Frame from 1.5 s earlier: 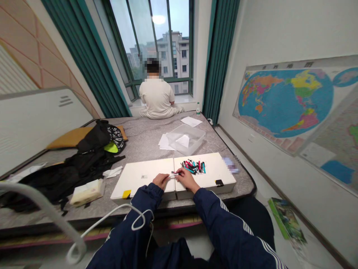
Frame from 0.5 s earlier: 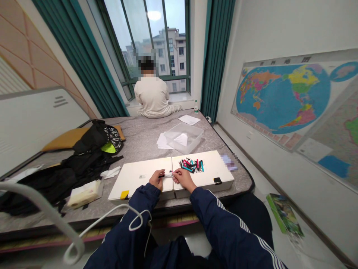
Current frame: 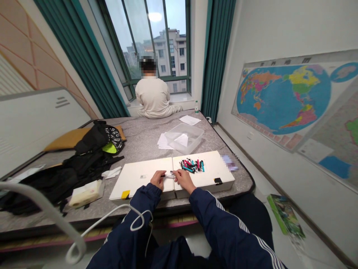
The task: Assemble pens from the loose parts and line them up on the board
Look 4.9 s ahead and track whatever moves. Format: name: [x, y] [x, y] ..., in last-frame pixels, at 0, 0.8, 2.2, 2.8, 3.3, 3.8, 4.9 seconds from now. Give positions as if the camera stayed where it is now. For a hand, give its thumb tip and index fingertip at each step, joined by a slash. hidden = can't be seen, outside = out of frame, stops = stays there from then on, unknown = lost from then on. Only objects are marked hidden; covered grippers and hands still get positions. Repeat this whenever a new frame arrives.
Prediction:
left hand: [161, 178]/[166, 172] [165, 176]/[167, 173] [168, 177]/[167, 172] [168, 177]/[166, 174] [167, 176]/[165, 173] [166, 176]/[166, 173] [171, 181]/[169, 179]
right hand: [174, 172]/[174, 177] [176, 171]/[177, 171] [178, 169]/[178, 172] [179, 168]/[179, 171] [179, 169]/[179, 172] [179, 169]/[179, 171] [182, 167]/[185, 165]

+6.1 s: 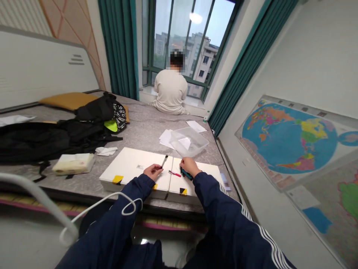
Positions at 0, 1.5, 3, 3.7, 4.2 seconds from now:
right hand: [182, 164]/[182, 165] [189, 174]/[186, 169] [206, 182]/[204, 181] [209, 175]/[207, 172] [206, 177]/[203, 174]

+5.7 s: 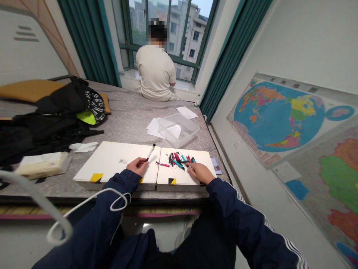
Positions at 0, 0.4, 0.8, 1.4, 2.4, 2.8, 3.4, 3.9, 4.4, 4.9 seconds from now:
right hand: [189, 170]/[187, 164] [194, 167]/[191, 163] [194, 167]/[191, 164] [186, 165]/[183, 162] [180, 164]/[178, 161] [176, 157]/[175, 157] [175, 157]/[176, 157] [173, 172]/[173, 173] [176, 173]/[176, 174] [176, 170]/[177, 173]

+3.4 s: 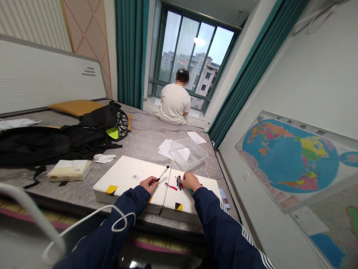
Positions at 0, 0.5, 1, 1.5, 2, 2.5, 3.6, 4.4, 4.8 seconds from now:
clear pen with black grip: [162, 174] [163, 175] [164, 176] [162, 174] [165, 180] [167, 193] stops
left hand: [158, 183]/[157, 181] [158, 183]/[157, 181] [159, 183]/[157, 182] [159, 183]/[157, 181] [160, 185]/[159, 182] [161, 191]/[161, 187] stops
right hand: [184, 181]/[184, 181] [180, 197]/[181, 198] [183, 198]/[183, 199] [183, 195]/[184, 198] [185, 194]/[183, 192] [182, 196]/[181, 194] [181, 195]/[179, 196] [182, 194]/[180, 201] [181, 194]/[179, 199]

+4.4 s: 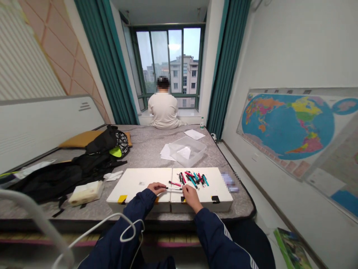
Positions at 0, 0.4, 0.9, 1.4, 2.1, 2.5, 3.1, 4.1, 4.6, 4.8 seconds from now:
clear pen with black grip: [172, 189] [172, 189] [172, 189] [172, 188] [172, 189] [171, 187] [171, 186] [159, 179] [126, 182] [128, 183]
left hand: [165, 189]/[166, 186] [165, 189]/[165, 186] [166, 189]/[166, 187] [166, 188]/[165, 186] [165, 189]/[166, 186] [165, 188]/[165, 185] [166, 188]/[165, 186] [154, 182]/[151, 181] [125, 187]/[122, 188] [127, 189]/[123, 188]
right hand: [183, 186]/[184, 193] [183, 186]/[183, 191] [183, 186]/[183, 192] [183, 186]/[183, 190] [183, 186]/[183, 192] [183, 186]/[183, 189] [180, 192]/[182, 179] [182, 189]/[181, 191] stops

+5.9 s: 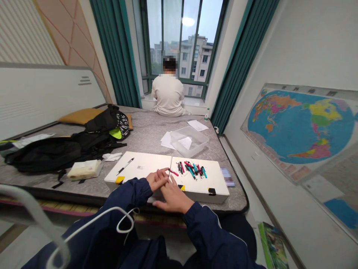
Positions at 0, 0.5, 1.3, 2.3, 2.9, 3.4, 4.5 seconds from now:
red pen barrel: [173, 172] [173, 172] [173, 171] [173, 171] [165, 160] stops
left hand: [167, 179]/[168, 168] [171, 204]/[174, 180] [167, 172]/[170, 167] [168, 171]/[169, 170] [162, 164]/[161, 163] stops
right hand: [155, 204]/[158, 176] [163, 182]/[163, 169] [188, 178]/[189, 184] [191, 178]/[192, 183] [181, 171]/[180, 171] [171, 168]/[171, 164] [175, 162]/[174, 164]

